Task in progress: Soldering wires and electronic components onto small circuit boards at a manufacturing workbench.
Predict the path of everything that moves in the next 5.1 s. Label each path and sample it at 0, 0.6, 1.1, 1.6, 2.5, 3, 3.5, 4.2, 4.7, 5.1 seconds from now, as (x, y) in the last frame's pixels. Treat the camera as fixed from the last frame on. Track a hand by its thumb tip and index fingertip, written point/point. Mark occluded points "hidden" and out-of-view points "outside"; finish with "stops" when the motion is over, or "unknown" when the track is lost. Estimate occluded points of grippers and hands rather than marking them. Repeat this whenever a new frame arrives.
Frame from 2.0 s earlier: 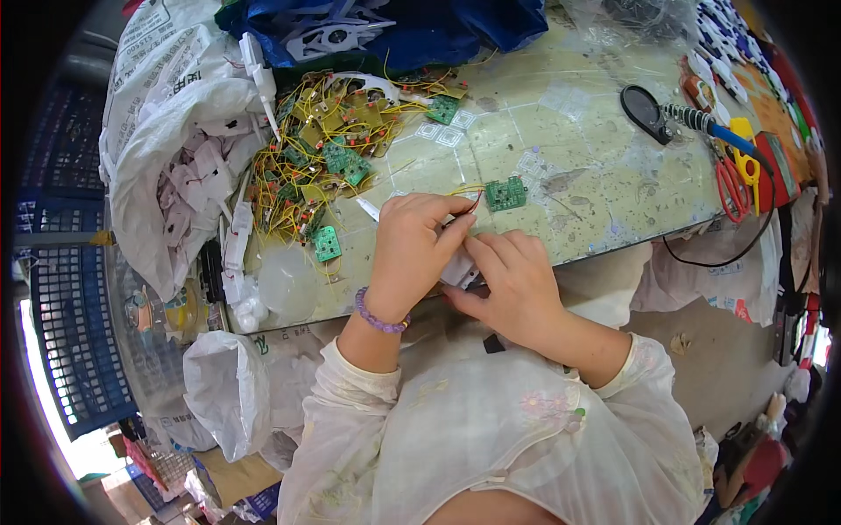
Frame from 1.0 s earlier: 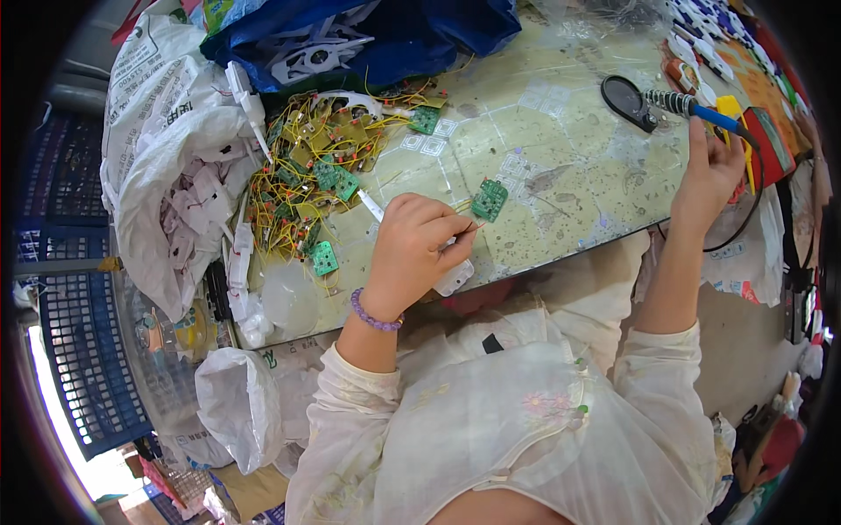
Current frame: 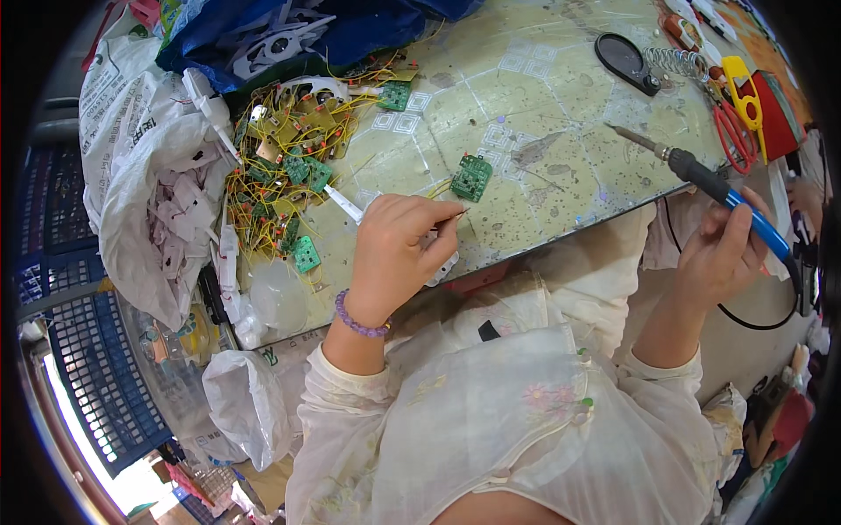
blue-handled soldering iron: (712, 184) (640, 217) (583, 253) (566, 258) (565, 258) (565, 257) (563, 257) (562, 262) (573, 253) (580, 252)
right hand: (744, 205)/(744, 183) (671, 236)/(681, 207) (605, 293)/(615, 271) (579, 290)/(584, 275) unknown

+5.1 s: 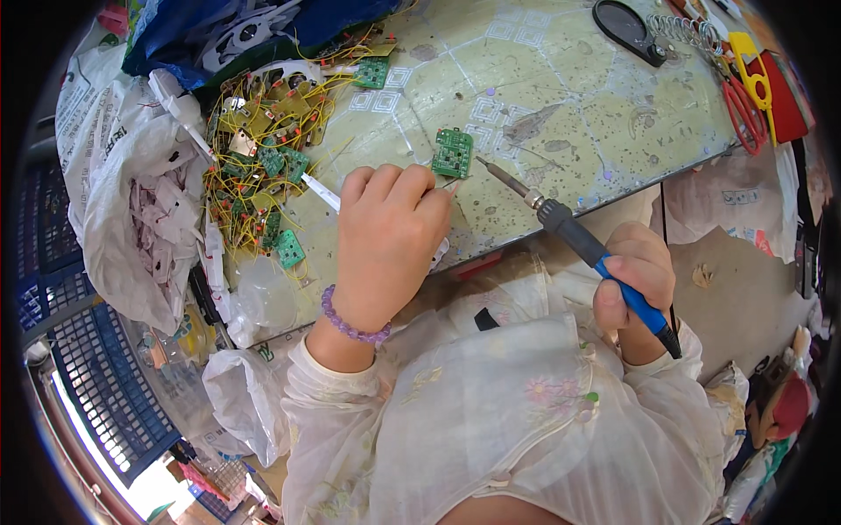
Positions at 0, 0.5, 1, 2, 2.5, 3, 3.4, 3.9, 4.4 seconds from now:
blue-handled soldering iron: (585, 244) (585, 239) (588, 232) (577, 229) (577, 229) (582, 232) (714, 188) (737, 47) (719, 48)
left hand: (440, 209)/(439, 202) (443, 198)/(444, 191) (450, 183)/(447, 175) stops
right hand: (595, 283)/(610, 260) (595, 273)/(610, 250) (602, 263)/(617, 240) (590, 256)/(601, 237) (592, 254)/(603, 235) (598, 260)/(610, 241) (730, 235)/(747, 224) (742, 41)/(741, 46) (498, 65)/(508, 57)

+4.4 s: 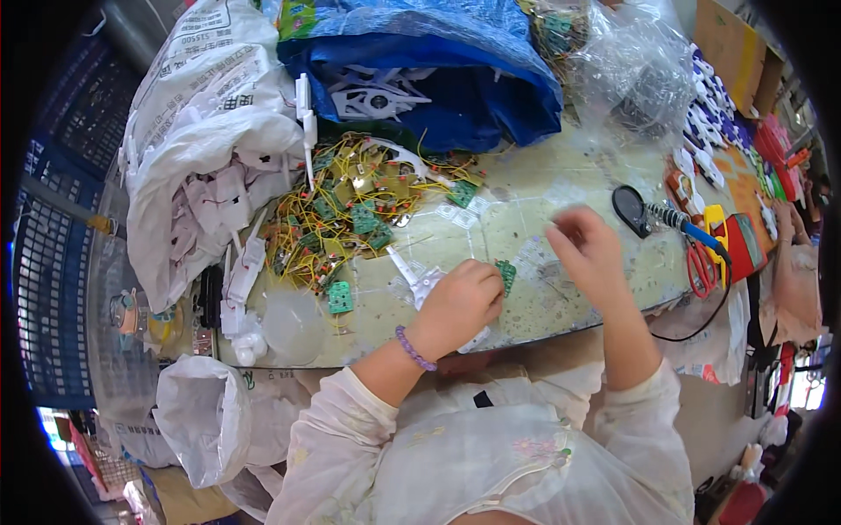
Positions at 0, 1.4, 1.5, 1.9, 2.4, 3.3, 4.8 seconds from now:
blue-handled soldering iron: (687, 228) (687, 228) (687, 228) (687, 228) (687, 228) (687, 228) (589, 335)
green circuit board with yellow wires: (503, 276) (477, 281) (443, 282) (419, 298) (438, 306) (472, 323) hidden
white plastic shell with round speaker: (376, 101) (524, 173) (536, 190) (518, 286) stops
left hand: (495, 300)/(496, 291) (479, 295)/(479, 251) (448, 301)/(447, 257) (421, 316)/(414, 267) (453, 307)/(460, 270) (479, 283)/(480, 279) (492, 280)/(488, 272)
right hand: (552, 223)/(558, 219) (599, 189)/(588, 186) (609, 172)/(600, 165) (496, 224)/(493, 212) (480, 305)/(477, 288) (511, 290)/(524, 260) (613, 375)/(611, 355)

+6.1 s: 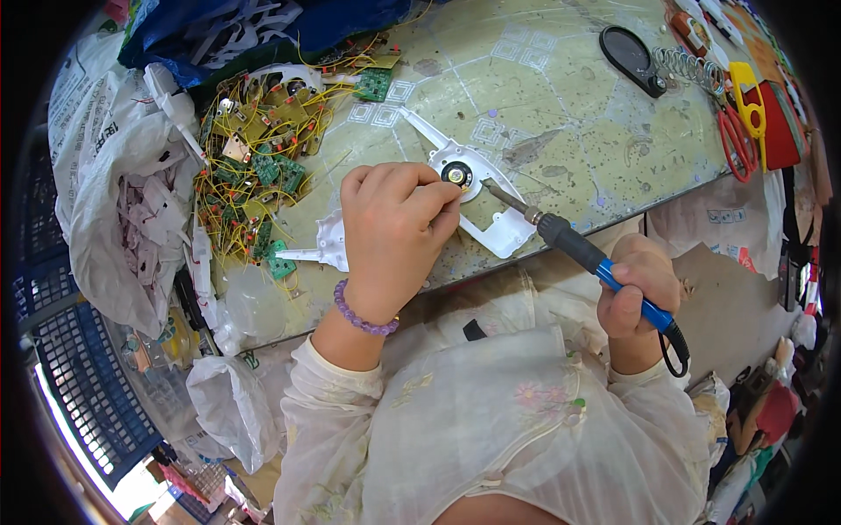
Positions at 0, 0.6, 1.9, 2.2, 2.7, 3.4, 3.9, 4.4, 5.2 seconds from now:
blue-handled soldering iron: (585, 253) (568, 241) (552, 247) (548, 256) (586, 251) (597, 247) (570, 248) (565, 247) (562, 254)
right hand: (623, 295)/(621, 266) (616, 299)/(612, 264) (580, 294)/(590, 277) (576, 296)/(582, 281) (634, 312)/(633, 275) (627, 289)/(631, 267) (605, 299)/(610, 271) (594, 291)/(600, 271) (586, 288)/(590, 275)

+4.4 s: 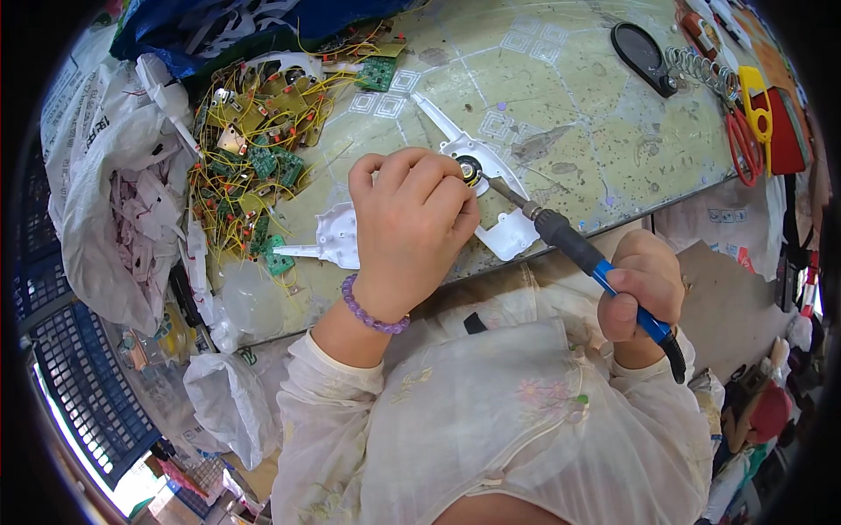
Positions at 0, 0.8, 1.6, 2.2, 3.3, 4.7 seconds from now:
blue-handled soldering iron: (581, 252) (579, 259) (593, 249) (804, 202) (733, 90) (733, 90)
green circuit board with yellow wires: hidden hidden hidden hidden (416, 223) (322, 225)
white plastic shell with red and black wires: (339, 238) (339, 238) hidden hidden (376, 255) (311, 217)
white plastic shell with round speaker: (480, 182) (480, 182) (480, 182) (480, 182) (479, 171) (363, 184)
left hand: (460, 193)/(460, 196) (461, 194)/(460, 194) (462, 192)/(462, 189) (463, 195)/(461, 192) (394, 251)/(388, 218) (301, 223)/(281, 206)
right hand: (604, 294)/(610, 274) (596, 291)/(602, 279) (607, 277)/(614, 269) (811, 259)/(809, 242) (511, 180)/(514, 142) (419, 211)/(389, 194)

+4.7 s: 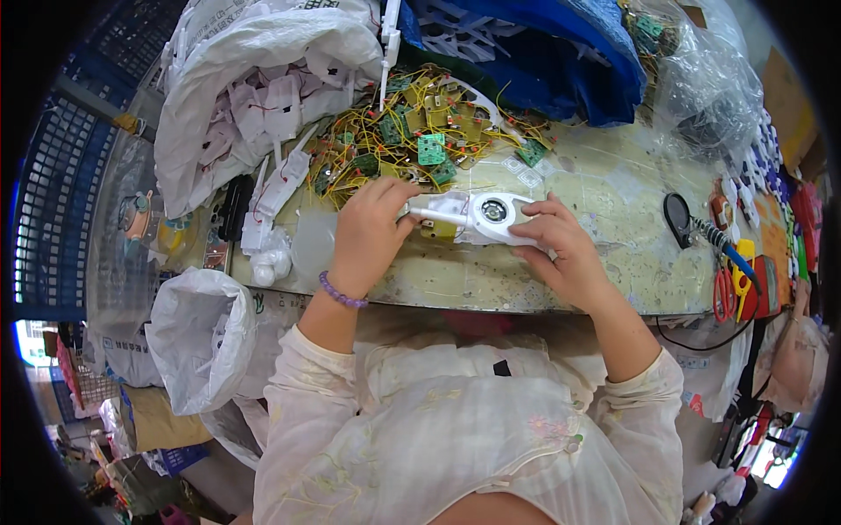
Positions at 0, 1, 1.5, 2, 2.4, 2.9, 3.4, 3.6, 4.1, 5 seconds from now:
white plastic shell with red and black wires: (453, 214) (478, 229) (183, 321) hidden hidden hidden hidden hidden hidden hidden
white plastic shell with round speaker: (497, 215) (482, 216) (186, 311) hidden hidden hidden hidden hidden hidden hidden
white plastic shell with red and black wires: (282, 181) (282, 181) (282, 181) (282, 181) (290, 173) (467, 253) (487, 255) (490, 262) stops
green circuit board with yellow wires: hidden hidden hidden hidden hidden hidden (557, 141) (564, 147) (588, 140) (599, 182)
green circuit board with yellow wires: (531, 152) (531, 152) (531, 152) (531, 152) (531, 152) (531, 152) (531, 152) (543, 194) (545, 211) (546, 213)
left hand: (419, 216)/(416, 193) (466, 252)/(477, 184) (195, 352)/(172, 309) (210, 306)/(196, 286) (291, 199)/(269, 163) (470, 292)/(447, 223) (494, 271)/(462, 243) (492, 250)/(481, 231) (558, 191)/(541, 133) (540, 195)/(533, 177)
right hand: (520, 253)/(514, 231) (509, 253)/(505, 234) (609, 252)/(611, 240) unknown

